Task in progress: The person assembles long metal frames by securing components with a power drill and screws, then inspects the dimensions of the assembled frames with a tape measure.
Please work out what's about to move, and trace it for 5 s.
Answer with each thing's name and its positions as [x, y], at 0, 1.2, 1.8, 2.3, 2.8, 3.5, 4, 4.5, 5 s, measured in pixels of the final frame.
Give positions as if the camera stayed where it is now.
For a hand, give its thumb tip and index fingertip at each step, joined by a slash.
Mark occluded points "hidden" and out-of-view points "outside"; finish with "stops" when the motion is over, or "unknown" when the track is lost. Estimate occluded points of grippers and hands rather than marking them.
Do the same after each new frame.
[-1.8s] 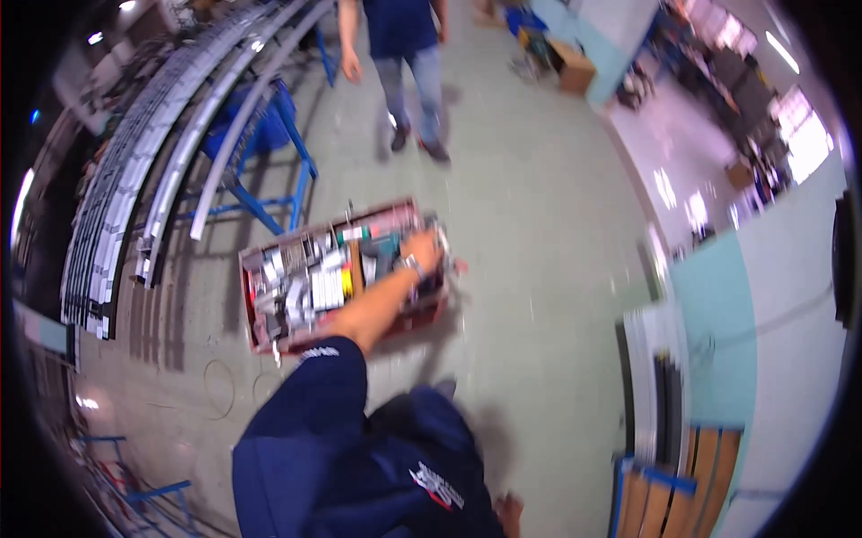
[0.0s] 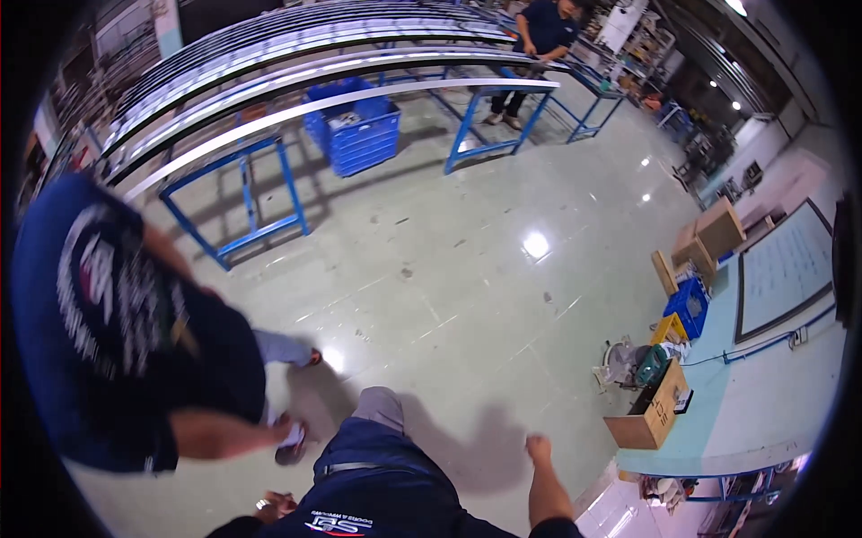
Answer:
left hand: [293, 503]/[294, 503] [461, 227]/[455, 230] [475, 77]/[463, 63] [471, 74]/[461, 59] [473, 66]/[460, 60] [493, 60]/[487, 59] [503, 61]/[498, 62] [530, 68]/[522, 56] [534, 67]/[519, 59]
right hand: [527, 440]/[527, 443] [563, 238]/[561, 244] [560, 192]/[558, 194] [593, 170]/[589, 171] [577, 137]/[575, 142] [571, 109]/[570, 110] [550, 76]/[549, 70] [539, 74]/[538, 67] [563, 78]/[564, 84]

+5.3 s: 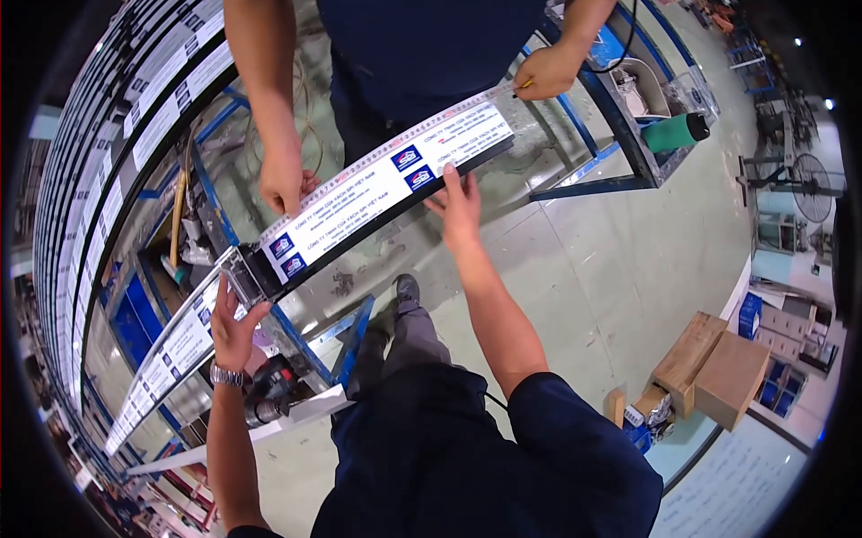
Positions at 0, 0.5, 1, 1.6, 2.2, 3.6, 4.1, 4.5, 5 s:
left hand: [265, 307]/[226, 272] [262, 308]/[224, 272] [258, 308]/[223, 271] [259, 307]/[218, 269] [276, 300]/[230, 266] [253, 323]/[249, 295] [252, 330]/[253, 308] [250, 329]/[251, 308] [247, 323]/[248, 294]
right hand: [453, 168]/[459, 166] [444, 167]/[442, 165] [444, 166]/[442, 166] [441, 166]/[441, 163] [458, 162]/[468, 160] [344, 360]/[352, 340] [324, 370]/[323, 342] [316, 369]/[319, 341] [313, 354]/[323, 342]

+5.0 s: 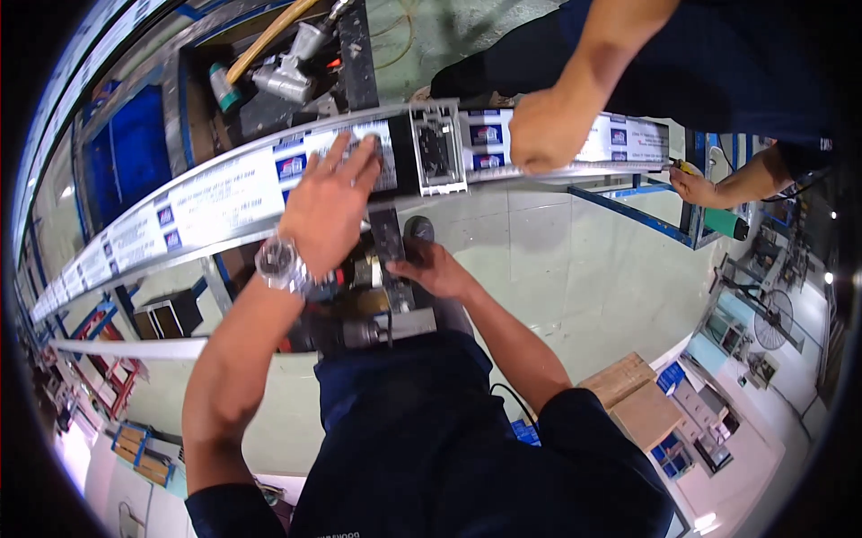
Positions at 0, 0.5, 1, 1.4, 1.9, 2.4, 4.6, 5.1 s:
left hand: [352, 201]/[373, 163] [325, 270]/[322, 232] [324, 412]/[328, 410] [241, 431]/[234, 419] [323, 461]/[325, 459] [268, 449]/[269, 447] [103, 402]/[104, 401] [63, 350]/[64, 351]
right hand: [393, 265]/[395, 252] [505, 279]/[507, 273] [469, 320]/[472, 320] [423, 350]/[435, 349] [245, 340]/[253, 339] [165, 381]/[167, 376] [114, 388]/[116, 386] [65, 341]/[65, 337]

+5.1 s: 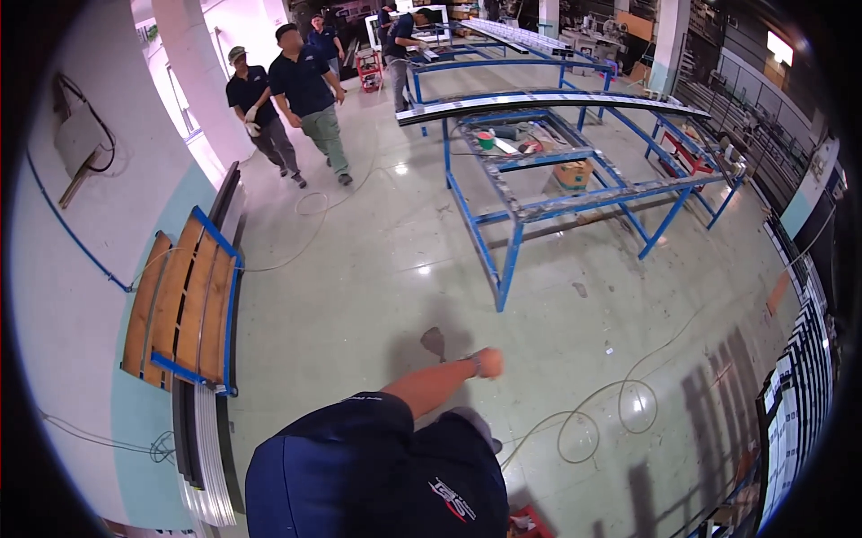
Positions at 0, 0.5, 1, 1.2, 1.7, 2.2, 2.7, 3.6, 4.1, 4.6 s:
left hand: [501, 378]/[496, 379] [475, 390]/[473, 389] [734, 390]/[734, 391] [739, 474]/[736, 476] [690, 535]/[692, 532] outside [689, 536]/outside outside/[694, 531] outside [743, 497]/[741, 490]
right hand: [550, 466]/[553, 465] [600, 482]/[594, 488] [628, 516]/[617, 514] outside outside outside outside outside outside [739, 503]/[727, 505]

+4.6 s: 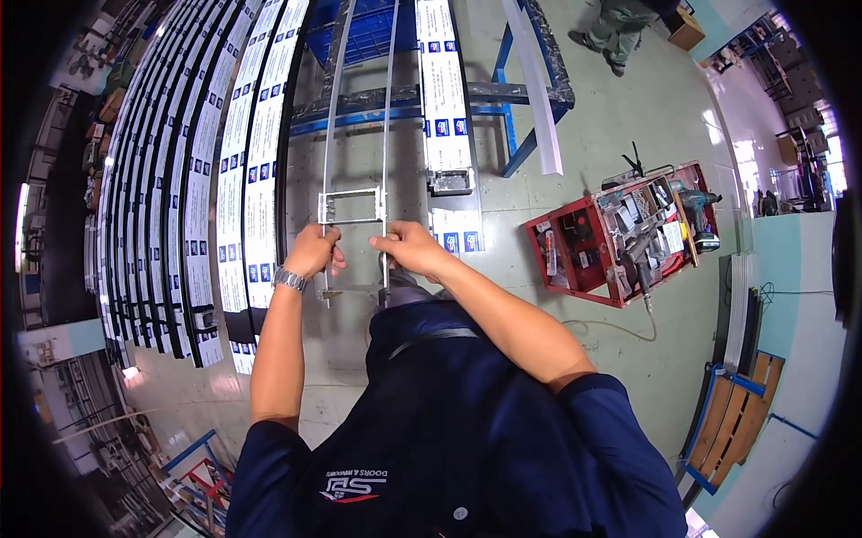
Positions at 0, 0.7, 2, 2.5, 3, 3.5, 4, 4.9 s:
long black aluminium profile with white printed film: [435, 20] [435, 20] outside outside [435, 32] [437, 23] outside outside
long silver two-rail metal jig: [372, 27] [343, 4] stops
left hand: [338, 228]/[338, 244] [327, 269]/[331, 278] [453, 217]/[428, 204] [454, 215]/[427, 206] [455, 209]/[445, 210] [455, 208]/[443, 204] [455, 210]/[449, 211] [450, 199]/[472, 210]
right hand: [370, 241]/[381, 243] [481, 231]/[484, 225] [458, 216]/[458, 212] [460, 218]/[462, 215] [461, 219]/[463, 215] [460, 217]/[461, 211] [461, 219]/[467, 215] [458, 219]/[495, 207]

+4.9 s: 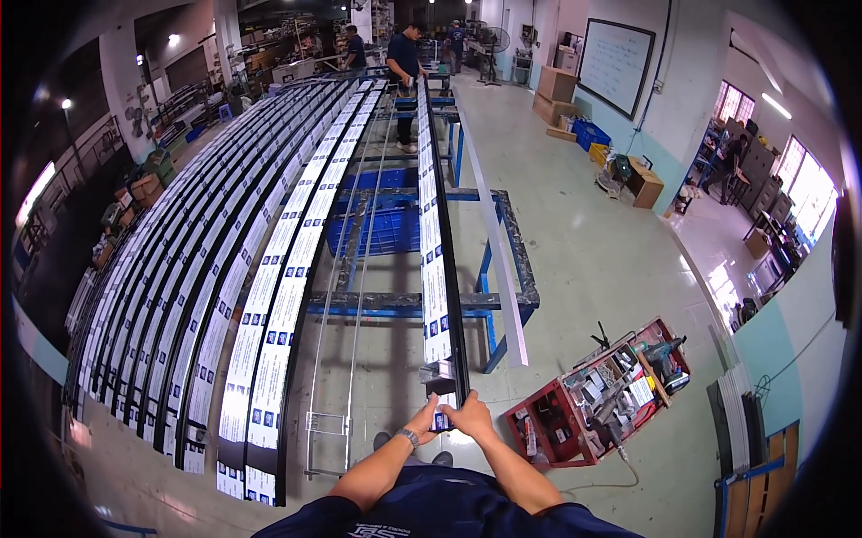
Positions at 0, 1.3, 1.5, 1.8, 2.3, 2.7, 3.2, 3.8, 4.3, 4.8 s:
long black aluminium profile with white printed film: [431, 199] [438, 202] [437, 197] [435, 201] [439, 235] [443, 258] [441, 218] [450, 184] [449, 190] [457, 216]
left hand: [433, 392]/[453, 402] [451, 396]/[442, 398] [452, 395]/[443, 397] [455, 402]/[445, 403] [459, 397]/[444, 399] [447, 408]/[437, 405] [450, 410]/[434, 409] [445, 405]/[432, 405] [419, 400]/[409, 409] [422, 395]/[418, 409]
right hand: [440, 408]/[471, 399] [456, 408]/[467, 405] [457, 403]/[472, 402] [459, 408]/[473, 407] [467, 403]/[474, 402] [460, 413]/[463, 410] [460, 421]/[462, 419] [460, 409]/[469, 422] [441, 412]/[446, 426] [454, 418]/[465, 424]

